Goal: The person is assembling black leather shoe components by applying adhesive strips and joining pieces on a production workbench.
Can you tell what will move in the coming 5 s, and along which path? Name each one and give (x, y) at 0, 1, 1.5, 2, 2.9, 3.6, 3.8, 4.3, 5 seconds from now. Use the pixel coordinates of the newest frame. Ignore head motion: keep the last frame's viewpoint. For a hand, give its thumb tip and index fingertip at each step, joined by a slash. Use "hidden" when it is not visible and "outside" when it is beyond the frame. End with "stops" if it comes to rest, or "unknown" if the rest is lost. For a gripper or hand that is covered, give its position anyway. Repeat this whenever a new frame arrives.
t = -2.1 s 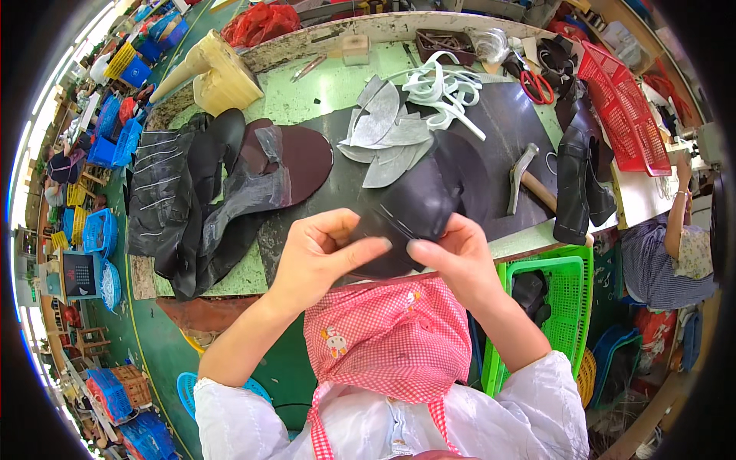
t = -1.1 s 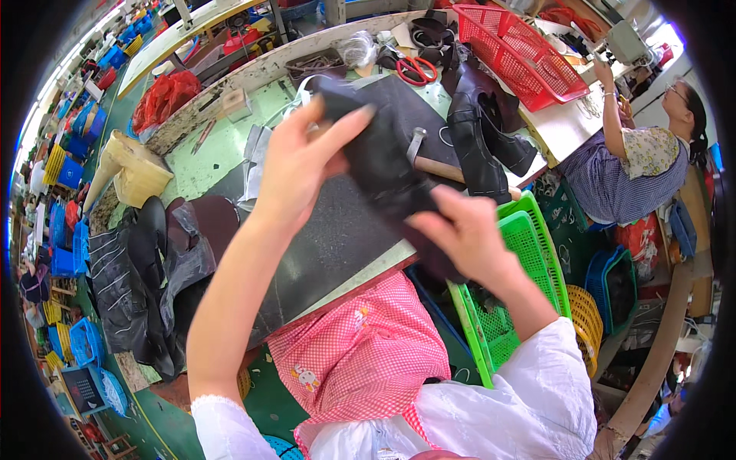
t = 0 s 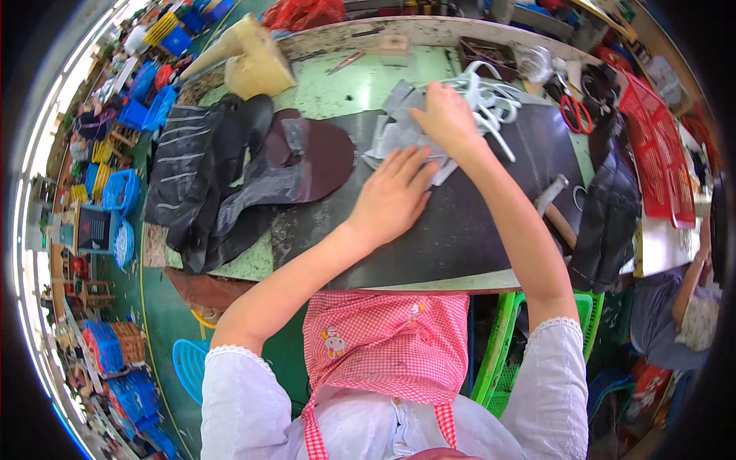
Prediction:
black leather shoe upper with maroon toe lining: (267, 184) (267, 184) (267, 184) (267, 184) (241, 171) (490, 246) (414, 269) (391, 239) (391, 239)
grey crescent heel stiffener: hidden (385, 102) (419, 177) (398, 231) (400, 234) (594, 286) (616, 271) (472, 229) (377, 252)
left hand: (423, 194)/(435, 163) (437, 176)/(437, 160) (422, 107)/(437, 123) (252, 98)/(244, 89) (201, 167)/(211, 122) (398, 229)/(417, 210) (347, 233)/(358, 217) (331, 219)/(346, 213) (339, 247)/(342, 249)
right hand: (419, 112)/(432, 97) (420, 118)/(417, 112) (404, 143)/(398, 135) (354, 193)/(346, 182) (319, 199)/(311, 201) (607, 208)/(594, 206) (640, 211)/(625, 214) (468, 173)/(466, 170) (414, 258)/(425, 267)

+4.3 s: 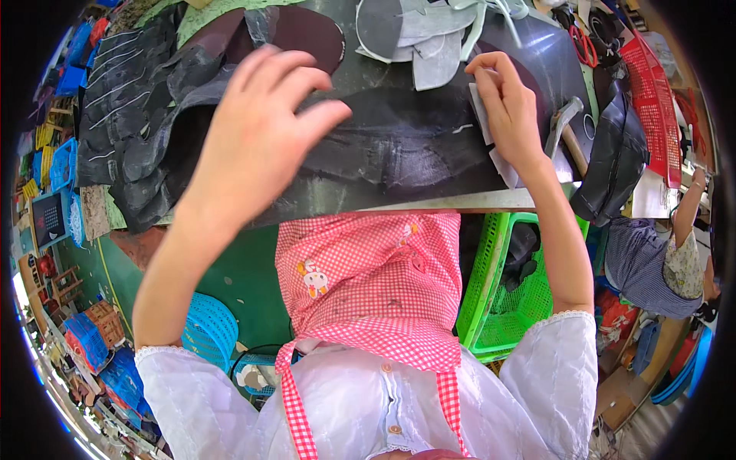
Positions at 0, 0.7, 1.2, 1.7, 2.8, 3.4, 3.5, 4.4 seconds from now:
black leather shoe upper with maroon toe lining: (397, 144) (397, 144) (397, 144) (387, 126) (403, 133) (416, 138) (418, 136) (446, 137)
grey crescent heel stiffener: (490, 138) (386, 163) (388, 175) (389, 179) (435, 187) (448, 189) (451, 190) (401, 200)
left hand: (308, 120)/(332, 109) (331, 156)/(332, 161) (357, 161)/(348, 169) (370, 202)/(397, 158) (431, 204)/(420, 177) (433, 199)/(426, 185) (430, 199)/(426, 187) (436, 207)/(452, 177)
right hand: (488, 72)/(482, 69) (435, 170)/(442, 181) (432, 160)/(437, 177) (416, 190)/(408, 158) (460, 203)/(464, 177) (465, 212)/(467, 197) (465, 212)/(466, 198) (511, 8)/(516, 3)

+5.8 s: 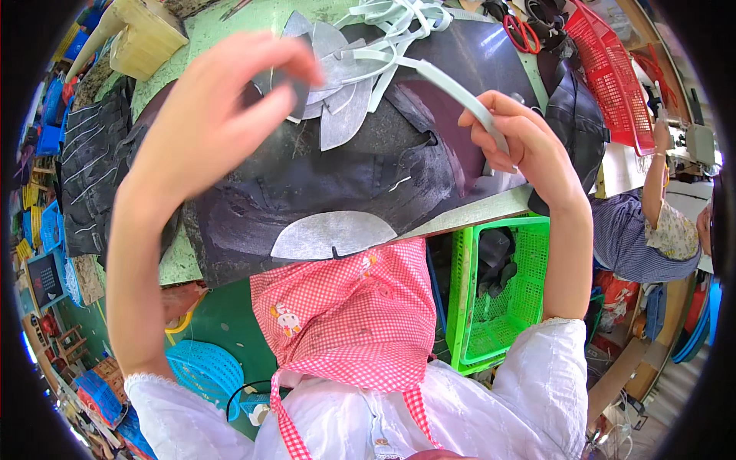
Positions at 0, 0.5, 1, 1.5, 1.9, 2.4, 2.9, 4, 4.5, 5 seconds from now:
black leather shoe upper with maroon toe lining: (339, 190) (339, 211) (343, 212) (350, 219) (347, 214) (344, 213) (347, 205) (346, 206) (327, 210) (332, 217)
white reinforcing strip: (454, 92) (337, 229) (295, 249) (326, 253) (341, 242) (359, 233) (364, 230) (364, 228) (356, 229) (298, 232)
left hand: (273, 103)/(300, 78) (270, 244)/(258, 218) (259, 246)/(257, 235) (273, 261)/(283, 248) (279, 280)/(297, 248) (367, 302)/(375, 248) (387, 281)/(396, 227) (376, 266)/(392, 224) (351, 282)/(373, 254) (347, 282)/(359, 250)
right hand: (491, 109)/(470, 124) (350, 242)/(354, 242) (304, 257)/(317, 255) (362, 254)/(363, 241) (364, 235)/(375, 224) (401, 224)/(409, 211) (425, 200)/(428, 185) (436, 171)/(439, 153) (352, 195)/(356, 170) (375, 247)/(380, 228)

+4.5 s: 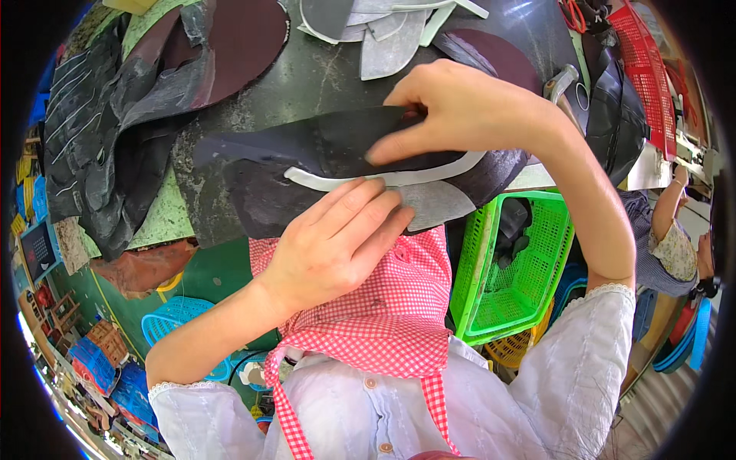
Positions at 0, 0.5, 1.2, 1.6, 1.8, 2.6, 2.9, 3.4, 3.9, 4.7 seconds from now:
black leather shoe upper with maroon toe lining: (351, 155) (359, 163) (363, 174) (349, 163) (327, 167) (343, 187) (334, 191) (318, 206) (351, 166) (397, 197)
grey crescent heel stiffener: (428, 204) hidden hidden (348, 206) (346, 215) (414, 209) (403, 216) (431, 209) (321, 196) (351, 238)
white reinforcing strip: (385, 179) (314, 179) (314, 185) (318, 172) (308, 184) (446, 166) (449, 172) (455, 167) (377, 157) (393, 191)
left hand: (373, 242)/(404, 211) (369, 242)/(387, 205) (352, 253)/(364, 226) (293, 163)/(279, 150) (278, 170)/(270, 154) (238, 184)/(251, 156) (208, 182)/(242, 160) (247, 257)/(250, 202) (269, 201)/(274, 159) (385, 157)/(377, 126)
right hand: (386, 139)/(390, 111) (414, 203)/(427, 180) (400, 246)/(392, 211) (354, 236)/(359, 162) (343, 203)/(336, 167) (313, 232)/(284, 184) (302, 248)/(274, 196) (348, 270)/(331, 231) (465, 158)/(470, 100) (438, 180)/(447, 127)

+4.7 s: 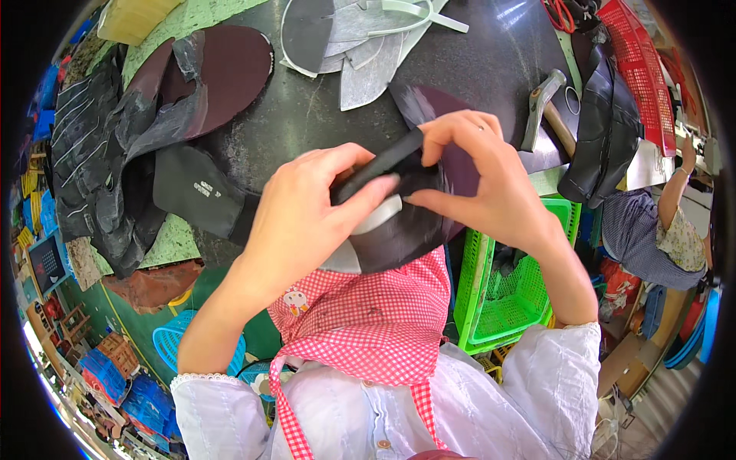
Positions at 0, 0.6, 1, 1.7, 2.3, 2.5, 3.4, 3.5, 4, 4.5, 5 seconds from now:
black leather shoe upper with maroon toe lining: (385, 219) (379, 218) (380, 217) (380, 226) (382, 208) (398, 221) (347, 211) (343, 211) (342, 215) (328, 203) (342, 224)
grey crescent heel stiffener: (343, 259) (341, 238) (340, 243) (355, 258) (342, 254) (360, 248) hidden hidden hidden hidden hidden
white reinforcing strip: (379, 214) (371, 200) (379, 199) (391, 214) (383, 221) hidden hidden hidden hidden hidden hidden
left hand: (370, 182)/(362, 152) (352, 145)/(348, 134) (358, 181)/(357, 144) (353, 213)/(346, 197) (388, 179)/(367, 146) (381, 184)/(371, 182) (379, 212)/(408, 168) (387, 212)/(413, 167) (384, 233)/(403, 189) (350, 240)/(376, 191) (317, 271)/(339, 236)
right hand: (423, 201)/(427, 149) (410, 191)/(426, 171) (411, 192)/(435, 167) (425, 204)/(430, 178) (427, 207)/(435, 179) (423, 188)/(435, 173) (461, 170)/(431, 152) (466, 166)/(435, 149) (493, 175)/(452, 140) (420, 225)/(393, 186) (418, 240)/(391, 209)

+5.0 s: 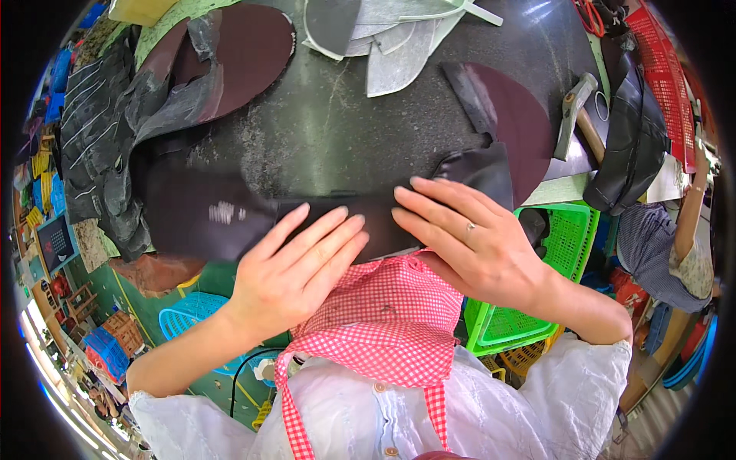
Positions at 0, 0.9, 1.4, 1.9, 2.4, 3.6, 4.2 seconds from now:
black leather shoe upper with maroon toe lining: (362, 219) (361, 204) (365, 199) (392, 184) (411, 216) (694, 114) (634, 121)
grey crescent heel stiffener: (331, 23) (331, 23) (331, 23) (331, 23) (331, 23) hidden outside
left hand: (333, 265)/(358, 230) (322, 236)/(353, 178) (312, 251)/(338, 218) (350, 226)/(373, 199) (445, 217)/(396, 232) unknown
right hand: (440, 240)/(415, 206) (406, 231)/(389, 195) (433, 239)/(408, 202) (467, 223)/(465, 174) (491, 260)/(473, 232) unknown

